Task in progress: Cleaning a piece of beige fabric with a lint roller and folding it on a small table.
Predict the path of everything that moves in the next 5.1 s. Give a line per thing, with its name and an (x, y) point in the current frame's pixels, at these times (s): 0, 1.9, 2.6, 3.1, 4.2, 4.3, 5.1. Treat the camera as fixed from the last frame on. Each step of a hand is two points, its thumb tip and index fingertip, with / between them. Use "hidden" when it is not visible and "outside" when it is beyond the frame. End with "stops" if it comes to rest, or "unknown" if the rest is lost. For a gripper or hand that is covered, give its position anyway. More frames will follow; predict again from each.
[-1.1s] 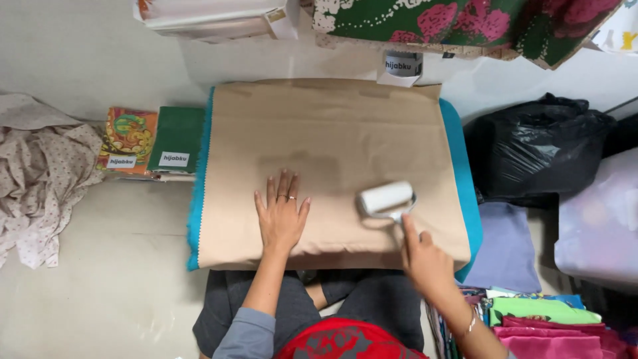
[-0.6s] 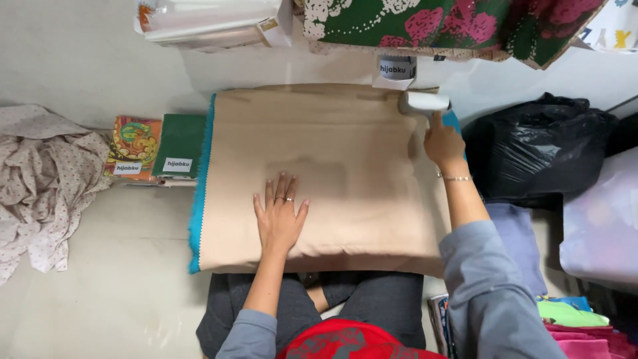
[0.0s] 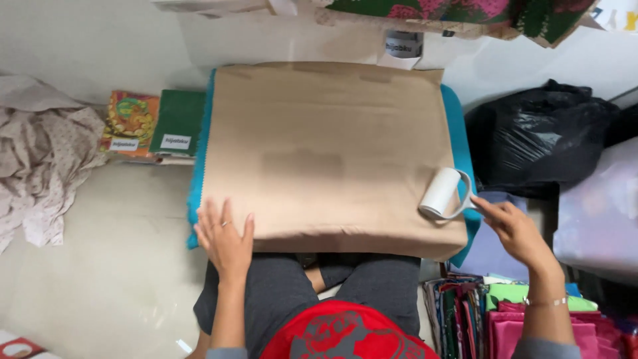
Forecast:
beige fabric: (329, 160) (329, 160) (329, 160) (334, 167) (336, 172) (335, 175) (336, 195)
white lint roller with gray handle: (451, 197) (636, 8) (616, 20) stops
left hand: (252, 218)/(227, 201) (197, 244)/(186, 231) (315, 137)/(312, 121) (342, 126)/(336, 106) (248, 107)/(236, 110) (245, 104)/(241, 105) (217, 161)/(213, 166)
right hand: (489, 225)/(475, 200) outside/(637, 38) (493, 94)/(492, 82) (431, 89)/(436, 90) (438, 159)/(430, 146) (449, 139)/(443, 127) (458, 167)/(467, 161)

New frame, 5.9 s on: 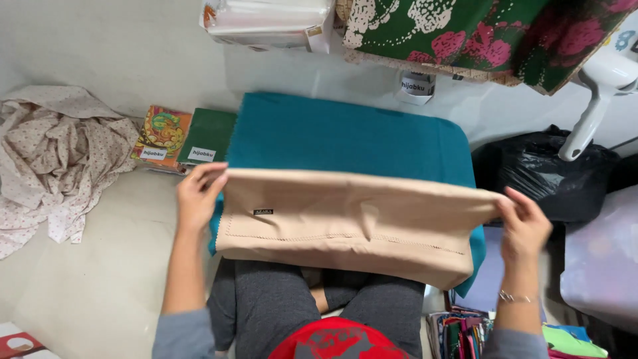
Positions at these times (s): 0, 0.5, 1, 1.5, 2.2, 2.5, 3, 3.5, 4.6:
beige fabric: (349, 219) (389, 228) (354, 186) (354, 183) (357, 185) (360, 186) (352, 184) stops
white lint roller with gray handle: (604, 84) (604, 84) (604, 84) (604, 84) (604, 84) (604, 84) (610, 72) (321, 161) (279, 139)
left hand: (226, 180)/(224, 167) (161, 109)/(119, 90) (253, 106)/(253, 95) (264, 126)/(252, 118) (249, 159)/(242, 152) (252, 161)/(240, 148) (292, 163)/(284, 142) (274, 158)/(272, 141) (259, 145)/(254, 128)

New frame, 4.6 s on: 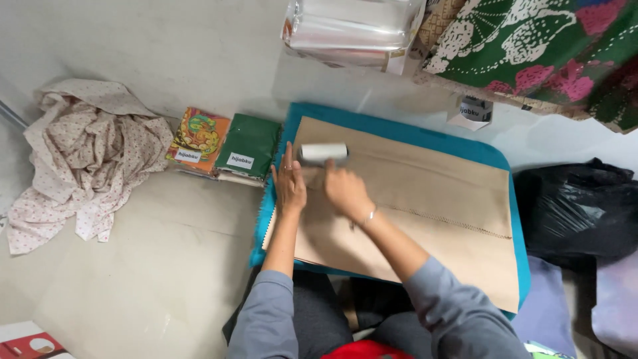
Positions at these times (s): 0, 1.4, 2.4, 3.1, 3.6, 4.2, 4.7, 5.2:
white lint roller with gray handle: (325, 160) (351, 137) (362, 176) (379, 153) (387, 186) (402, 196) (422, 179) (452, 162)
left hand: (297, 162)/(292, 144) (315, 167)/(308, 153) (364, 245)/(363, 251) (324, 182)/(316, 162) (325, 183)/(315, 163) (322, 183)/(313, 163) stops
right hand: (333, 178)/(334, 164) (353, 165)/(356, 162) (351, 224)/(342, 213) (381, 185)/(386, 160) (389, 218)/(394, 191) (402, 228)/(408, 200) (416, 209)/(423, 187) (441, 192)/(451, 172)

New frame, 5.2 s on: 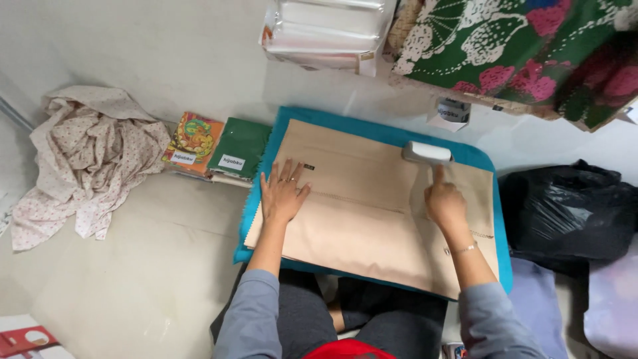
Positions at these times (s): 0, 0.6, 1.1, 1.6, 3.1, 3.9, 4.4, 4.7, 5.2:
white lint roller with gray handle: (432, 159) (459, 193) (472, 220) (481, 169) (329, 232) (382, 268) (398, 219) (430, 286) (463, 254)
left hand: (310, 184)/(302, 165) (309, 184)/(300, 165) (309, 185)/(300, 165) (307, 184)/(298, 164) (299, 201)/(294, 182) (309, 216)/(299, 191) (310, 217)/(300, 191) (310, 217)/(300, 192) (315, 218)/(304, 194)
right hand: (430, 191)/(440, 171) (457, 225)/(468, 204) (468, 257)/(480, 234) (477, 202)/(490, 184) (367, 260)/(354, 235) (416, 309)/(412, 275) (414, 261)/(418, 232) (460, 333)/(459, 295) (476, 302)/(480, 274)

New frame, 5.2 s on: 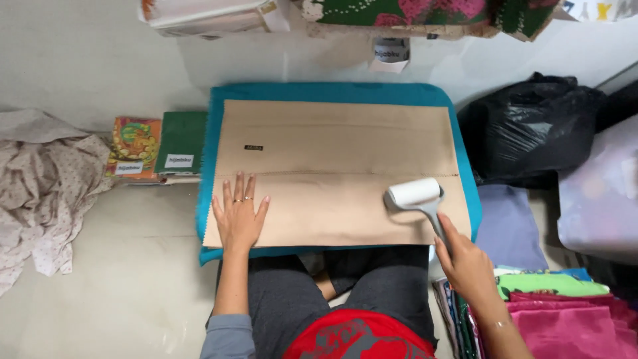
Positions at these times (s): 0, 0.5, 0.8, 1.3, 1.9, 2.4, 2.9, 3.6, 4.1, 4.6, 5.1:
white lint roller with gray handle: (419, 200) (446, 162) (420, 111) (435, 163) (435, 175) (429, 114) (410, 152) (377, 180) (334, 122) (314, 148) (304, 115)
right hand: (437, 244)/(438, 216) (462, 195)/(465, 171) (419, 141)/(429, 146) (439, 198)/(448, 177) (437, 211)/(448, 188) (427, 142)/(436, 132) (414, 190)/(422, 166) (383, 220)/(395, 189) (345, 153)/(351, 136) (320, 186)/(327, 165) (309, 147)/(315, 127)

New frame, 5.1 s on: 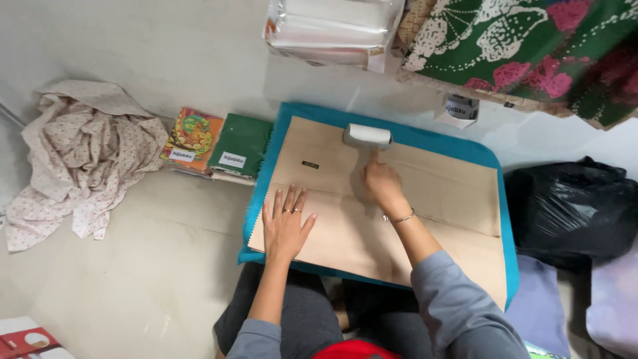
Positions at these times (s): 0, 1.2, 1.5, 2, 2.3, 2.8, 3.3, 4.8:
white lint roller with gray handle: (370, 141) (314, 138) (321, 190) (366, 178) (381, 165) (400, 209) (437, 185) (488, 232)
left hand: (316, 215)/(305, 192) (311, 214)/(281, 183) (308, 214)/(284, 182) (307, 212)/(296, 188) (308, 211)/(297, 188) (307, 213)/(295, 189) (308, 212)/(296, 189) (302, 215)/(288, 189)
right hand: (367, 171)/(376, 154) (315, 173)/(318, 163) (330, 227)/(334, 197) (371, 216)/(374, 198) (384, 204)/(388, 187) (400, 250)/(411, 220) (430, 221)/(439, 212) (476, 269)/(498, 246)

